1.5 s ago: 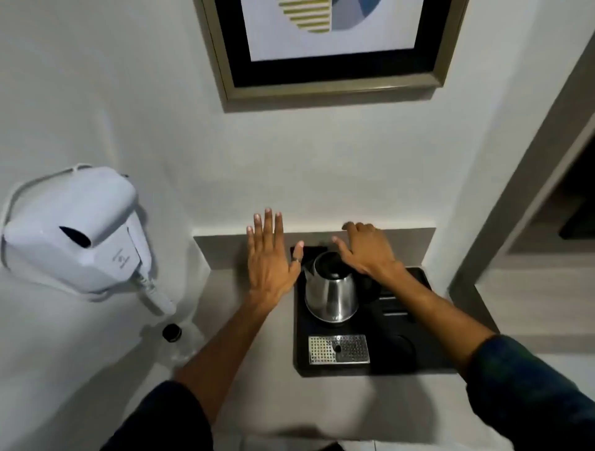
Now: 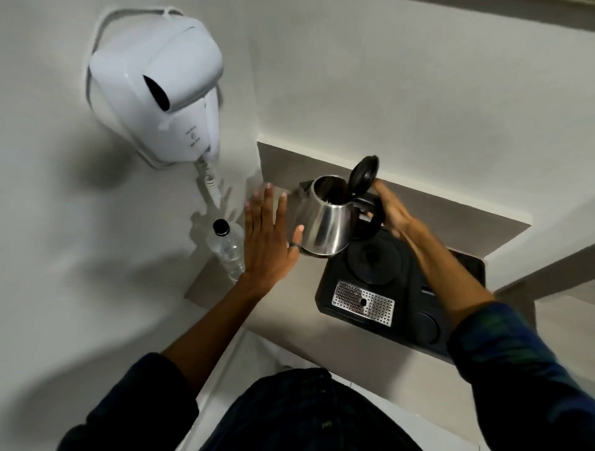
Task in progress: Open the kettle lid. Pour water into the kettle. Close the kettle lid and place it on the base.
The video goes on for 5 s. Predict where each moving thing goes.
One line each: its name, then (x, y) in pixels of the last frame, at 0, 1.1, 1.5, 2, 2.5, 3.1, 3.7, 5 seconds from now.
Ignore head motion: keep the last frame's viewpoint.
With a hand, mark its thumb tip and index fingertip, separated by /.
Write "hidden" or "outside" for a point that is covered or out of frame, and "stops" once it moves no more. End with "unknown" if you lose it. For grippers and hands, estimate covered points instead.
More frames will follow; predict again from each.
stainless steel electric kettle: (329, 218) (292, 240) stops
clear plastic water bottle: (230, 251) (230, 251) (230, 251) (236, 252) (234, 273) (237, 265) (241, 259) (230, 253)
black bottle cap: (221, 227) (280, 302) (278, 293) stops
left hand: (298, 224)/(278, 193) (286, 302)/(260, 278) (266, 280)/(234, 290) (259, 258)/(232, 241) (258, 274)/(247, 244) (260, 265)/(243, 238) (268, 266)/(252, 227) (263, 299)/(244, 299)
right hand: (365, 177)/(349, 194) (306, 229)/(317, 197) (304, 226)/(316, 195) (306, 227)/(317, 194) (307, 228)/(317, 195) (308, 229)/(316, 195) (307, 229)/(316, 194) (287, 243)/(288, 216)

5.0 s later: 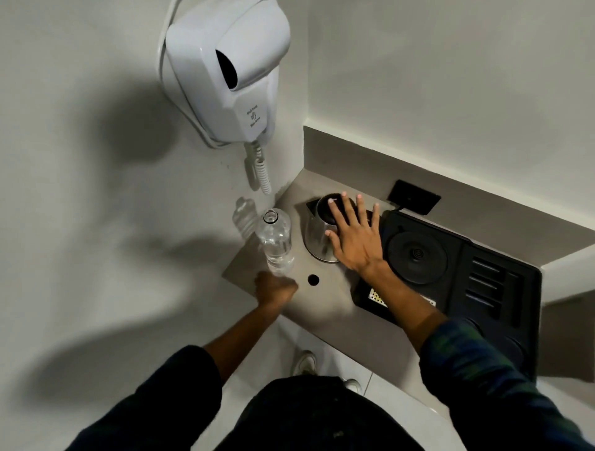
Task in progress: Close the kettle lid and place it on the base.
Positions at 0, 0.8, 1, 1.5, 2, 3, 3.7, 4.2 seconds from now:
stainless steel electric kettle: (325, 230) (325, 230) (325, 230) (325, 230) (349, 213) (432, 239) (432, 243) (433, 246)
black bottle cap: (313, 280) (335, 250) (271, 213) stops
left hand: (299, 286)/(279, 283) (337, 257)/(330, 244) (281, 216)/(269, 207) (276, 215)/(271, 211) (343, 218)/(316, 177) (405, 205)/(403, 163) (396, 217)/(390, 179) (404, 224)/(401, 185)
right hand: (329, 232)/(332, 204) (343, 242)/(347, 212) (344, 240)/(349, 211) (353, 229)/(357, 206) (377, 209)/(381, 205) (475, 242)/(479, 236) (473, 250)/(493, 237) (489, 269)/(511, 247)

